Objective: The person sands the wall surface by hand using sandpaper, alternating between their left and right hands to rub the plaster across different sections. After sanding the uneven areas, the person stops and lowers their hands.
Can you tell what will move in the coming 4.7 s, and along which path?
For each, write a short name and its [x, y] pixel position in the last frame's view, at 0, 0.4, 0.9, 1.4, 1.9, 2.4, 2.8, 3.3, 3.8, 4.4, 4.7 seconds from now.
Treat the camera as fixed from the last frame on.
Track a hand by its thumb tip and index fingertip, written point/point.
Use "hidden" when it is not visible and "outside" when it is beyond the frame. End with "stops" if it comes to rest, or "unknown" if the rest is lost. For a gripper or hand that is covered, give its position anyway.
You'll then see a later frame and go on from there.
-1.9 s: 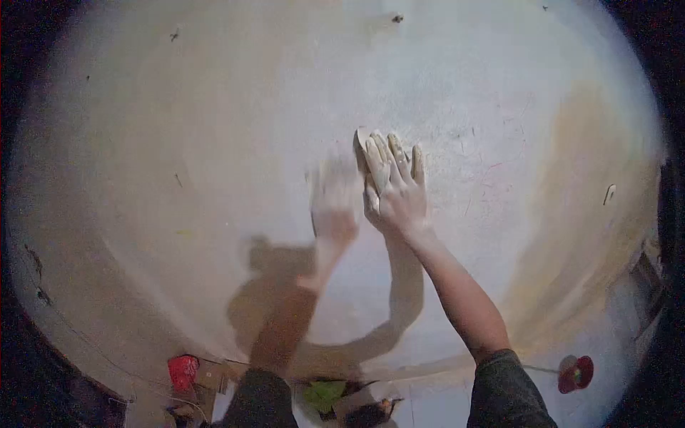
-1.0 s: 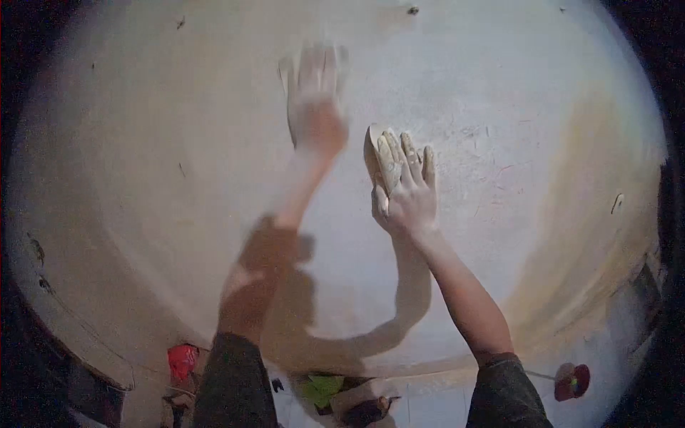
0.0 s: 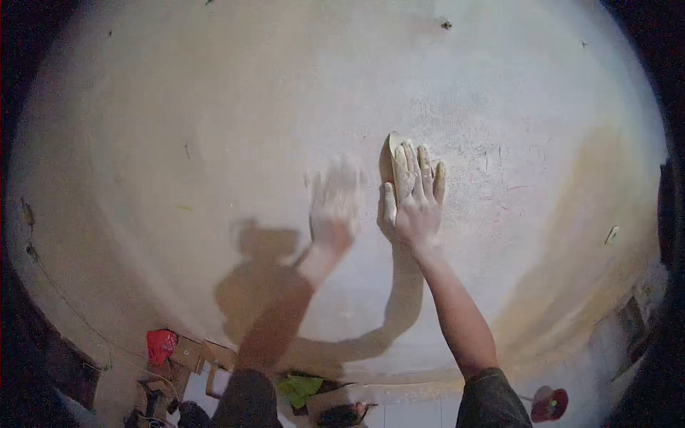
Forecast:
folded sandpaper piece: [334, 184] [322, 165] [317, 137] [317, 163] [316, 163] [315, 154] [315, 54] [330, 200] [320, 133] [327, 96] [330, 170]
curled sandpaper piece: [408, 164] [382, 189] [371, 228] [383, 170] [371, 127] [378, 83] [378, 66] [387, 207] [396, 139] [387, 124] [410, 96]
left hand: [353, 198]/[351, 165] [344, 177]/[340, 139] [340, 147]/[331, 109] [343, 172]/[334, 134] [340, 175]/[335, 138] [337, 174]/[335, 136] [326, 94]/[326, 64] [344, 202]/[346, 174] [340, 145]/[338, 115] [349, 112]/[346, 74] [351, 184]/[347, 155]
right hand: [386, 186]/[398, 153] [373, 212]/[364, 178] [376, 229]/[369, 198] [371, 182]/[370, 141] [364, 148]/[360, 106] [370, 111]/[368, 67] [378, 92]/[370, 52] [375, 219]/[378, 188] [381, 167]/[384, 126] [371, 146]/[376, 106] [389, 124]/[396, 86]

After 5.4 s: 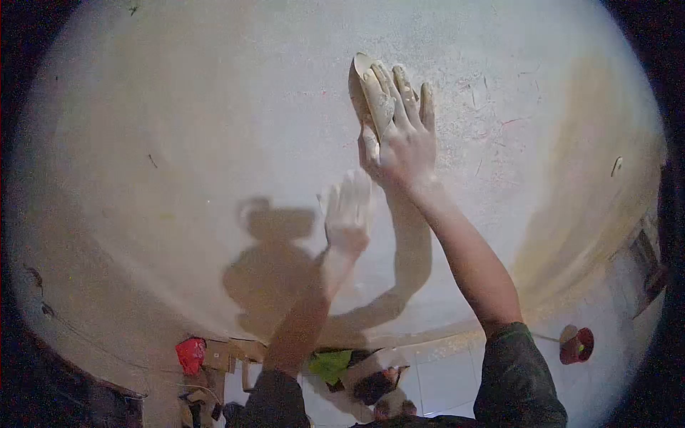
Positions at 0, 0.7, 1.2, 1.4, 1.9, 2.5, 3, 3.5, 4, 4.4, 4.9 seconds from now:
folded sandpaper piece: [346, 201] [335, 225] [333, 194] [279, 122] [333, 212] [347, 245] [313, 192] [350, 247] [348, 272] [355, 298] [365, 320]
curled sandpaper piece: [380, 93] [384, 93] [385, 99] [382, 103] [384, 107] [391, 153] [400, 143] [393, 248] [383, 267] [384, 308] [389, 327]
left hand: [362, 219]/[359, 190] [342, 241]/[358, 218] [344, 194]/[344, 162] [309, 136]/[292, 107] [345, 217]/[347, 189] [365, 248]/[359, 227] [344, 216]/[338, 195] [365, 258]/[359, 237] [360, 280]/[356, 266] [364, 303]/[360, 295] [370, 322]/[370, 314]
right hand: [368, 127]/[369, 78] [370, 132]/[368, 82] [366, 135]/[367, 86] [368, 140]/[369, 88] [372, 141]/[372, 90] [373, 184]/[375, 145] [385, 179]/[387, 138] [390, 261]/[384, 242] [380, 281]/[375, 267] [377, 314]/[376, 306] [384, 328]/[383, 323]

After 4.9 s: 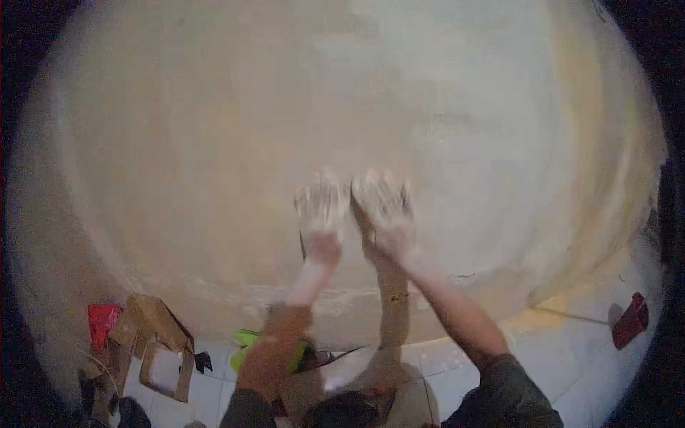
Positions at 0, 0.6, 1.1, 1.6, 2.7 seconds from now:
folded sandpaper piece: [320, 203] [322, 251] [322, 255] [332, 219] [335, 232]
curled sandpaper piece: [377, 199] [430, 196] [451, 178] [413, 150] [401, 159]
left hand: [332, 212]/[332, 185] [335, 260]/[330, 236] [333, 265]/[331, 241] [348, 228]/[342, 195] [341, 249]/[341, 220]
right hand: [365, 208]/[361, 180] [407, 210]/[420, 186] [419, 193]/[433, 164] [396, 172]/[397, 137] [382, 186]/[386, 152]

